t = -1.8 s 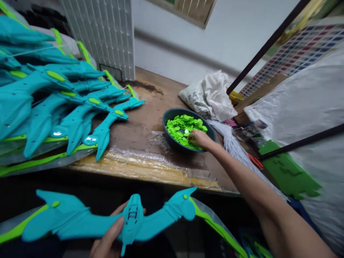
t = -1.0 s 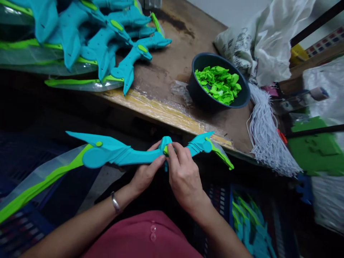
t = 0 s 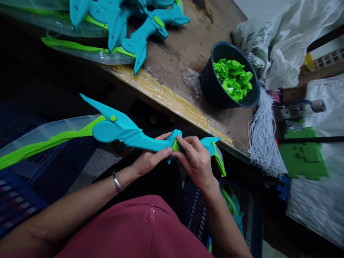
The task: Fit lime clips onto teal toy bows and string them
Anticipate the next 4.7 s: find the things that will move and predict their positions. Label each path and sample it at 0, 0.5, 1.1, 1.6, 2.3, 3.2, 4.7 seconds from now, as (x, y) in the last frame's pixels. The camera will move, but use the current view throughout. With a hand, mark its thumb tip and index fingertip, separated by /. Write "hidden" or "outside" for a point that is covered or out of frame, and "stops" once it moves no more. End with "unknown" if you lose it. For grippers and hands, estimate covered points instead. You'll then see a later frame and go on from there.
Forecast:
teal toy bow with lime limbs: (172, 145) (172, 145) (173, 147) (170, 146) (174, 159) (149, 168) (146, 170)
small lime clip: hidden hidden hidden hidden hidden (157, 171) (149, 176)
left hand: (172, 147)/(175, 133) (174, 148)/(175, 134) (178, 153)/(174, 140) (174, 150)/(169, 142) (163, 159)/(176, 155) (153, 157)/(156, 150) (156, 169)/(154, 153)
right hand: (174, 152)/(175, 136) (174, 151)/(173, 139) (174, 148)/(174, 137) (169, 149)/(174, 142) (219, 87)/(222, 86) (161, 187)/(153, 179) (145, 190)/(146, 181)

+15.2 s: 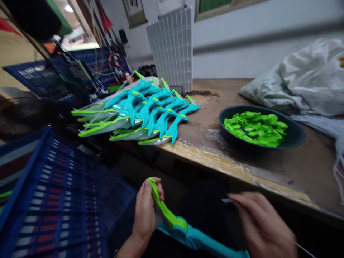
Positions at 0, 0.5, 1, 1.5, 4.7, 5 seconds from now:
teal toy bow with lime limbs: (207, 244) (161, 211) (160, 208) (161, 209) hidden (194, 257)
white bow string: hidden (202, 245) (196, 235) (202, 244) hidden (215, 216)
left hand: (147, 181)/(156, 182) (136, 197)/(149, 212) stops

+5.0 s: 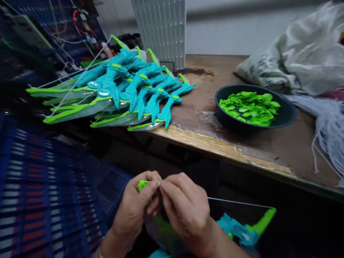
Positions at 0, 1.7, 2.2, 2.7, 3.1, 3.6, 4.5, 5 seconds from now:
teal toy bow with lime limbs: (199, 240) (150, 50) (128, 59) (120, 69) (118, 68) (121, 58) (137, 64) (137, 64)
white bow string: (220, 200) outside hidden hidden hidden hidden hidden hidden
left hand: (158, 179)/(159, 190) outside (30, 68)/(46, 68) (72, 69)/(79, 76) (89, 111)/(92, 104) (82, 95)/(83, 84) unknown

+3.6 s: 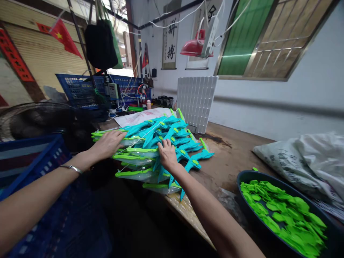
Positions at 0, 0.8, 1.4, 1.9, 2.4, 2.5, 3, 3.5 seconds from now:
teal toy bow with lime limbs: (160, 126) (169, 132) stops
teal toy bow with lime limbs: hidden hidden hidden hidden (116, 196) (154, 203) outside outside
right hand: (163, 152)/(158, 144) (171, 188)/(165, 173) (193, 229)/(188, 206) (267, 207)/(268, 204) (248, 189)/(253, 192) (255, 189)/(259, 194) outside outside

